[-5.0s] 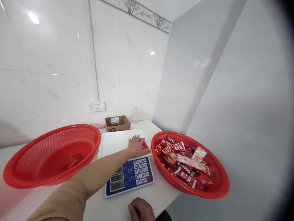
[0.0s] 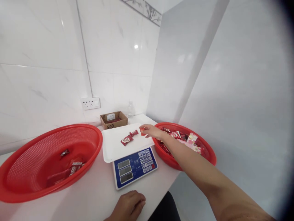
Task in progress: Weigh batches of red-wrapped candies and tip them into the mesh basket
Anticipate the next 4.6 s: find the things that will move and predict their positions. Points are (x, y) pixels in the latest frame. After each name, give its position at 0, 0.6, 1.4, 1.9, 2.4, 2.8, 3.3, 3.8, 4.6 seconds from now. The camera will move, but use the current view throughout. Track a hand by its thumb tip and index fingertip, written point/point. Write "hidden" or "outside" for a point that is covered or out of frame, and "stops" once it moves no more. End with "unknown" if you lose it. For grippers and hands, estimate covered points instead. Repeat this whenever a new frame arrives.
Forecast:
handful of red and orange candies: (133, 135) (131, 141) (131, 141) (131, 141) (131, 141) (131, 141) (131, 141) (131, 141) (130, 143)
handful of red patterned candies: hidden hidden hidden hidden hidden (163, 133) (144, 132) (141, 136) (136, 138)
right hand: (142, 133)/(139, 129) (133, 140)/(132, 134) (166, 151)/(161, 148) unknown

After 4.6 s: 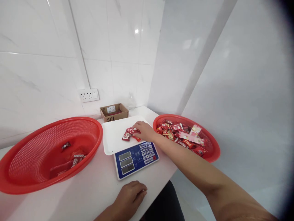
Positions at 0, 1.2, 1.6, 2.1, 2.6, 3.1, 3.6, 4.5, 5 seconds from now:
handful of red and orange candies: (131, 136) (135, 136) (135, 136) (135, 136) (137, 137) (140, 134) (139, 132) (131, 135) (131, 135)
handful of red patterned candies: (137, 131) (141, 131) (141, 131) (141, 131) (141, 131) (145, 132) (146, 129) (120, 127) (123, 133)
left hand: (145, 191)/(148, 193) (146, 191)/(149, 191) (147, 196)/(150, 196) (129, 146)/(129, 141) (134, 145)/(132, 138) (149, 141)/(142, 127) (148, 133)/(144, 128) (123, 130)/(122, 120) (128, 137)/(127, 133)
right hand: (134, 133)/(132, 130) (144, 174)/(147, 182) stops

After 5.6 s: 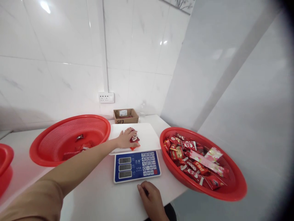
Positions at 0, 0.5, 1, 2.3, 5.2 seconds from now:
handful of red patterned candies: (128, 139) (128, 139) (126, 138) (138, 173) (125, 139)
left hand: (139, 145)/(137, 132) (134, 135)/(133, 134) (127, 131)/(127, 130) (143, 172)/(142, 172) (7, 148)/(32, 141)
right hand: (139, 184)/(141, 195) (139, 185)/(141, 195) (139, 185)/(141, 195) (143, 167)/(146, 181) (132, 190)/(135, 204)

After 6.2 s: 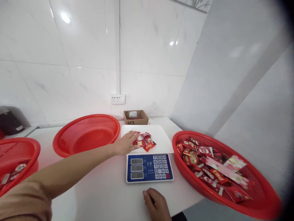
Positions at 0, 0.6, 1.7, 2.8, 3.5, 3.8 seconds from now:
handful of red patterned candies: (137, 139) (145, 134) (101, 135) stops
left hand: (140, 146)/(140, 134) (146, 138)/(147, 137) (152, 146)/(154, 134) (119, 145)/(118, 137) outside (157, 212)/(161, 217)
right hand: (144, 190)/(146, 204) (144, 190)/(146, 203) (144, 189)/(147, 202) (164, 178)/(160, 175) unknown

